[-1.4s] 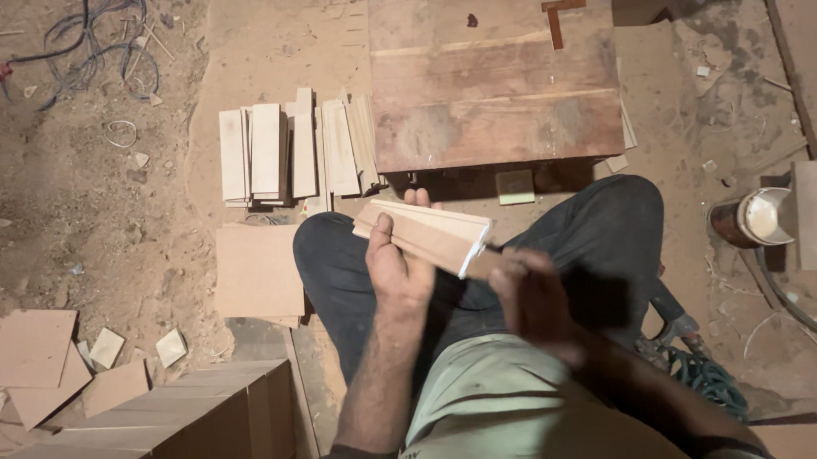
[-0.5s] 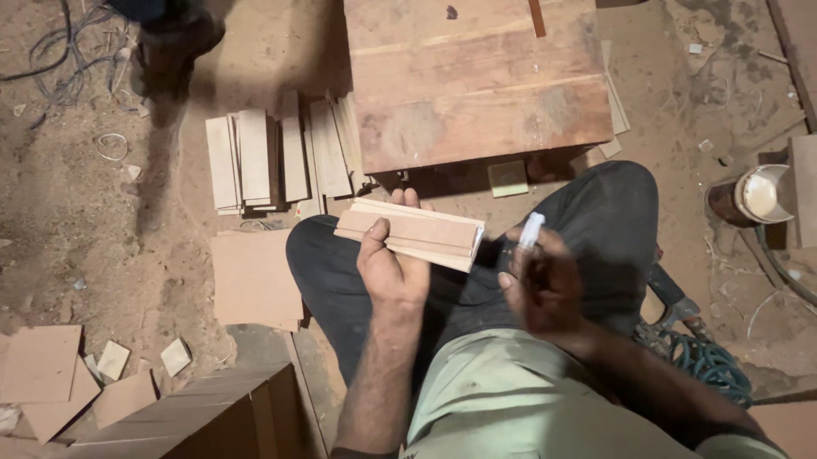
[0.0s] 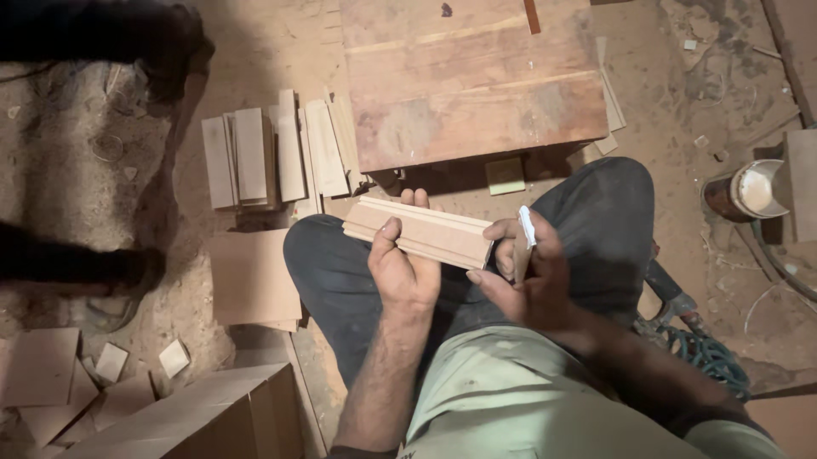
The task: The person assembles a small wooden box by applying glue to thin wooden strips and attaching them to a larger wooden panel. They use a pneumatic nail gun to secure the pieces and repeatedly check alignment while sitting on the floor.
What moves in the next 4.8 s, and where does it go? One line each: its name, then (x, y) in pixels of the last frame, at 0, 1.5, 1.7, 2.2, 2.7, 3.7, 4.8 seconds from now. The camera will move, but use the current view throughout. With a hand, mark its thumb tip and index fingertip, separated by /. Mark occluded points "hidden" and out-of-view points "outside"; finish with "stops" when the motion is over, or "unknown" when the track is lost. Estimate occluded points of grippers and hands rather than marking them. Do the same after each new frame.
wooden glue spreader stick: (523, 245) (494, 282) (506, 279) (494, 269) (501, 236) (782, 145) (746, 222)
brown grooved wooden strip: (419, 235) (414, 233) (411, 233) (413, 232) (417, 235) (394, 247) (447, 112)
short pale grooved wooden strip: (423, 214) (420, 213) (418, 211) (421, 212) (425, 213) (398, 230) (446, 138)
left hand: (393, 223)/(402, 196) (387, 220)/(397, 193) (386, 219)/(396, 191) (389, 219)/(397, 193) (395, 220)/(409, 192) (435, 256)/(419, 227) (339, 306)/(338, 287)
right hand: (473, 280)/(525, 211) (505, 274)/(487, 281) (519, 272)/(499, 275) (506, 292)/(500, 269) (513, 252)/(527, 233) (807, 139)/(807, 134) (446, 145)/(441, 120)

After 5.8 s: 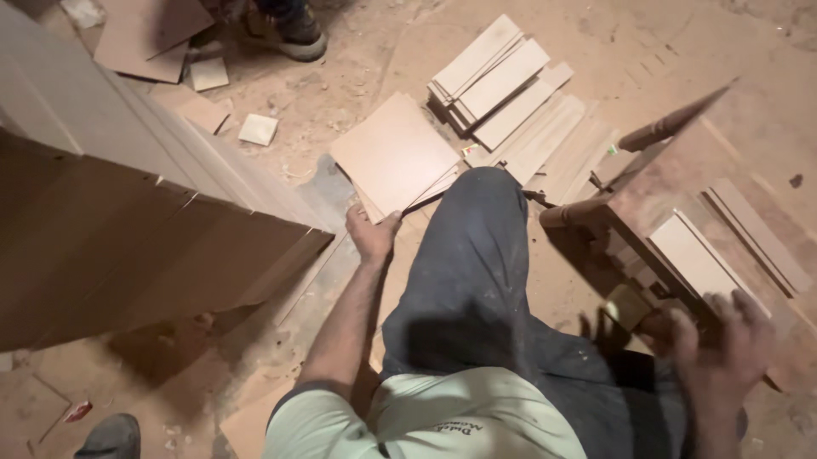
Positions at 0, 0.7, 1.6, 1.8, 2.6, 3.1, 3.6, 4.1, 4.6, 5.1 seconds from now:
short pale grooved wooden strip: (703, 266) (703, 266) (703, 266) (703, 266) (703, 266) (703, 266) (703, 266) (703, 266) (747, 290) (749, 290)
large thin brown panel: (393, 153) (394, 142) (402, 138) (406, 142) (405, 142) (421, 92) (713, 362) outside outside outside
left hand: (391, 212)/(364, 207) (382, 206)/(366, 198) (376, 192)/(379, 194) (393, 198)/(395, 201) (381, 184)/(384, 184) (379, 171)/(377, 169) (622, 305)/(623, 283) (710, 262)/(711, 263) (792, 208)/(810, 209) (803, 216)/outside
right hand: (676, 313)/(712, 303) (576, 347)/(596, 331) (606, 353)/(628, 342) (610, 356)/(634, 343) (598, 350)/(619, 337) (595, 359)/(607, 339) (672, 425)/(676, 420) outside outside outside

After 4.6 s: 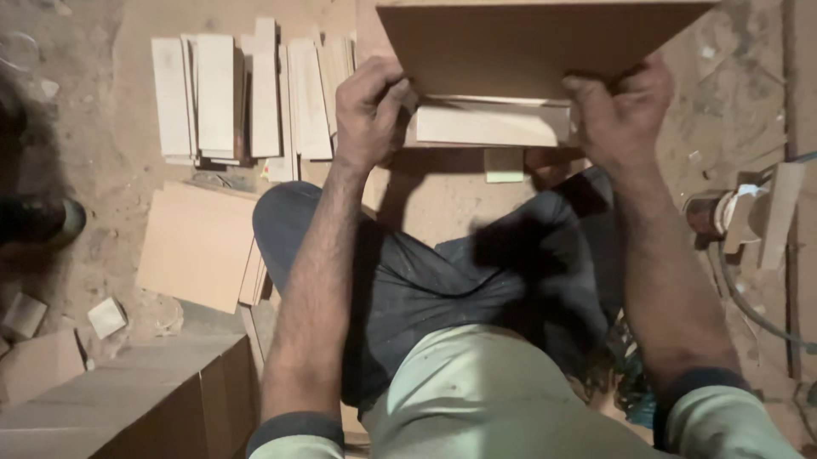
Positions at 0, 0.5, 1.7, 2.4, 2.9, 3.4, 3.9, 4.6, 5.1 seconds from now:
short pale grooved wooden strip: (492, 125) (488, 126) (482, 123) (469, 127) (466, 119) (460, 120) (474, 127) (479, 123) (488, 113)
large thin brown panel: (530, 46) (523, 49) (494, 55) (458, 59) (446, 53) (445, 49) (477, 51) (497, 40) (515, 37)
long pale wooden strip: hidden hidden hidden (668, 74) (635, 58) (633, 68) (629, 160) (598, 155) (628, 161)
left hand: (401, 82)/(409, 72) (407, 85)/(412, 79) (399, 85)/(401, 87) (391, 90)/(396, 83) (383, 85)/(388, 83) (375, 86)/(380, 82) (390, 92)/(390, 91) (402, 87)/(405, 88) (410, 81)/(413, 78)
right hand: (571, 77)/(575, 77) (572, 78)/(605, 78) (548, 146)/(567, 81) (581, 123)/(608, 71) (596, 103)/(616, 86) (627, 90)/(618, 95) (612, 218)/(592, 212) (590, 218)/(574, 201) (597, 233)/(636, 189)

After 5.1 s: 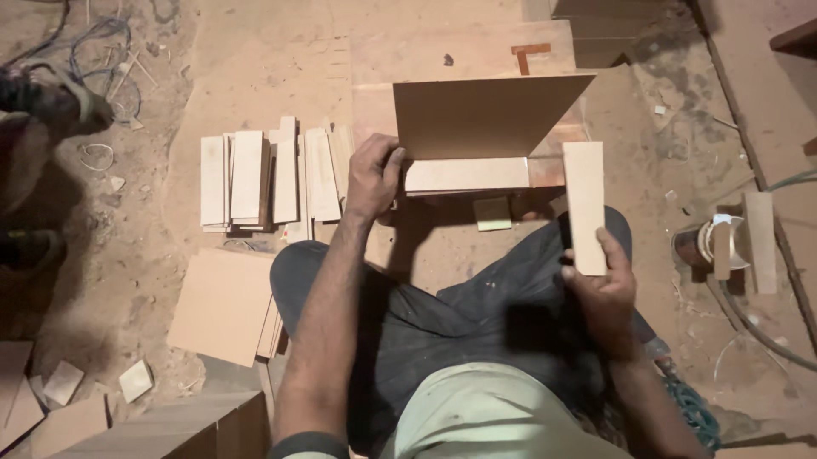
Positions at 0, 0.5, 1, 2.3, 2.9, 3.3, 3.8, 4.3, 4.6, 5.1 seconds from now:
large thin brown panel: (479, 117) (474, 120) (474, 124) (479, 135) (501, 136) (505, 137) (504, 139) (495, 135) stops
long pale wooden strip: (585, 207) (658, 158) (612, 140) (565, 143) (569, 153) (579, 154) (572, 154) (573, 147) stops
long pale wooden strip: (322, 175) (322, 175) (322, 175) (322, 175) (322, 175) (314, 177) (319, 174) (345, 157) (359, 193) (350, 145)
left hand: (401, 152)/(403, 150) (400, 155)/(400, 154) (397, 157)/(398, 155) (401, 163)/(398, 159) (312, 169)/(311, 171) (329, 208)/(312, 198) (315, 183)/(326, 178) (317, 219)/(346, 193) (343, 239)/(368, 209) (397, 191)/(388, 157)
right hand: (571, 270)/(599, 231) (690, 150)/(682, 164) (555, 175)/(549, 181) (524, 180)/(534, 189) (561, 168)/(552, 167) (572, 151)/(563, 158) (572, 157)/(564, 169) (565, 163)/(563, 175) (565, 169)/(562, 153) (539, 196)/(545, 158)

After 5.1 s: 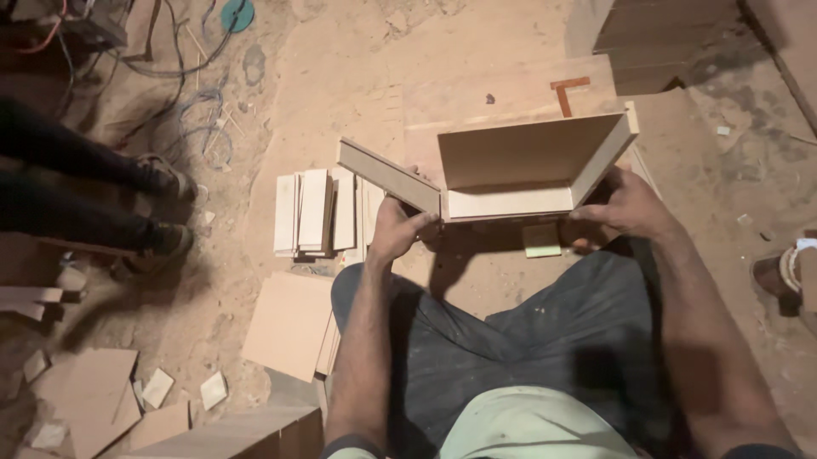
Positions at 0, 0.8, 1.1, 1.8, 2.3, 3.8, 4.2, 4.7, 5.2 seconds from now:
brown grooved wooden strip: hidden hidden hidden hidden hidden (533, 107) (601, 73) (467, 142) (495, 139)
short pale grooved wooden strip: (509, 203) (512, 199) (510, 202) (502, 195) (507, 199) (488, 212) stops
large thin brown panel: (521, 154) (515, 152) (510, 154) (502, 145) (504, 150) (486, 155) (492, 170) (468, 188) (481, 187)
long pale wooden strip: (603, 159) (605, 159) (603, 161) (589, 151) (592, 157) (568, 164) (568, 164) (564, 171) (561, 178)
long pale wooden strip: (389, 177) (428, 171) (431, 170) (425, 165) (431, 168) (414, 175) (418, 177) (413, 170) (412, 174)
left hand: (434, 217)/(424, 186) (454, 216)/(441, 173) (456, 220)/(444, 172) (447, 217)/(435, 161) (448, 220)/(438, 165) (424, 223)/(403, 172) (432, 181)/(381, 121) (445, 162)/(394, 110) (443, 162)/(403, 114)
right hand: (575, 213)/(578, 176) (580, 213)/(580, 179) (575, 216)/(578, 178) (553, 222)/(567, 194) (564, 221)/(583, 195) (561, 134)/(562, 121) (641, 99)/(620, 87) (522, 155)/(494, 133) (554, 156)/(568, 99)

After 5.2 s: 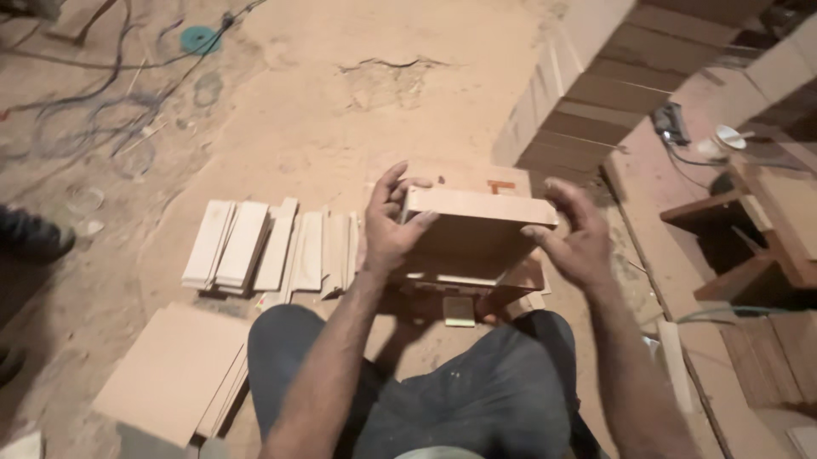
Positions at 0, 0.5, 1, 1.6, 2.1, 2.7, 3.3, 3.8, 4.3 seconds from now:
brown grooved wooden strip: (480, 207) (485, 207) (484, 210) (492, 214) (489, 212) (400, 241) (437, 257) hidden hidden
short pale grooved wooden strip: (447, 274) (447, 274) (455, 272) (459, 274) (450, 271) (562, 226) (468, 207) (429, 207) (378, 197)
large thin brown panel: (462, 244) (471, 243) (473, 241) (479, 246) (472, 242) (490, 252) (456, 238) (420, 237) (446, 244)
long pale wooden strip: (521, 252) (528, 258) (527, 258) (532, 264) (532, 259) (478, 214) (388, 230) (364, 237) hidden
long pale wooden strip: (403, 219) (411, 220) (407, 225) (414, 227) (409, 232) (457, 241) (512, 251) hidden hidden
left hand: (435, 215)/(407, 165) (439, 214)/(419, 172) (439, 217)/(419, 176) (432, 222)/(425, 190) (405, 247)/(396, 214) (429, 262)/(437, 249) (464, 299)/(463, 292) (510, 268)/(507, 239) (512, 224)/(512, 189)
right hand: (527, 231)/(546, 189) (544, 236)/(552, 210) (550, 236)/(550, 211) (561, 240)/(562, 210) (523, 285)/(536, 234) (568, 265)/(567, 217) (532, 243)/(528, 206) (514, 246)/(514, 190) (511, 244)/(513, 197)

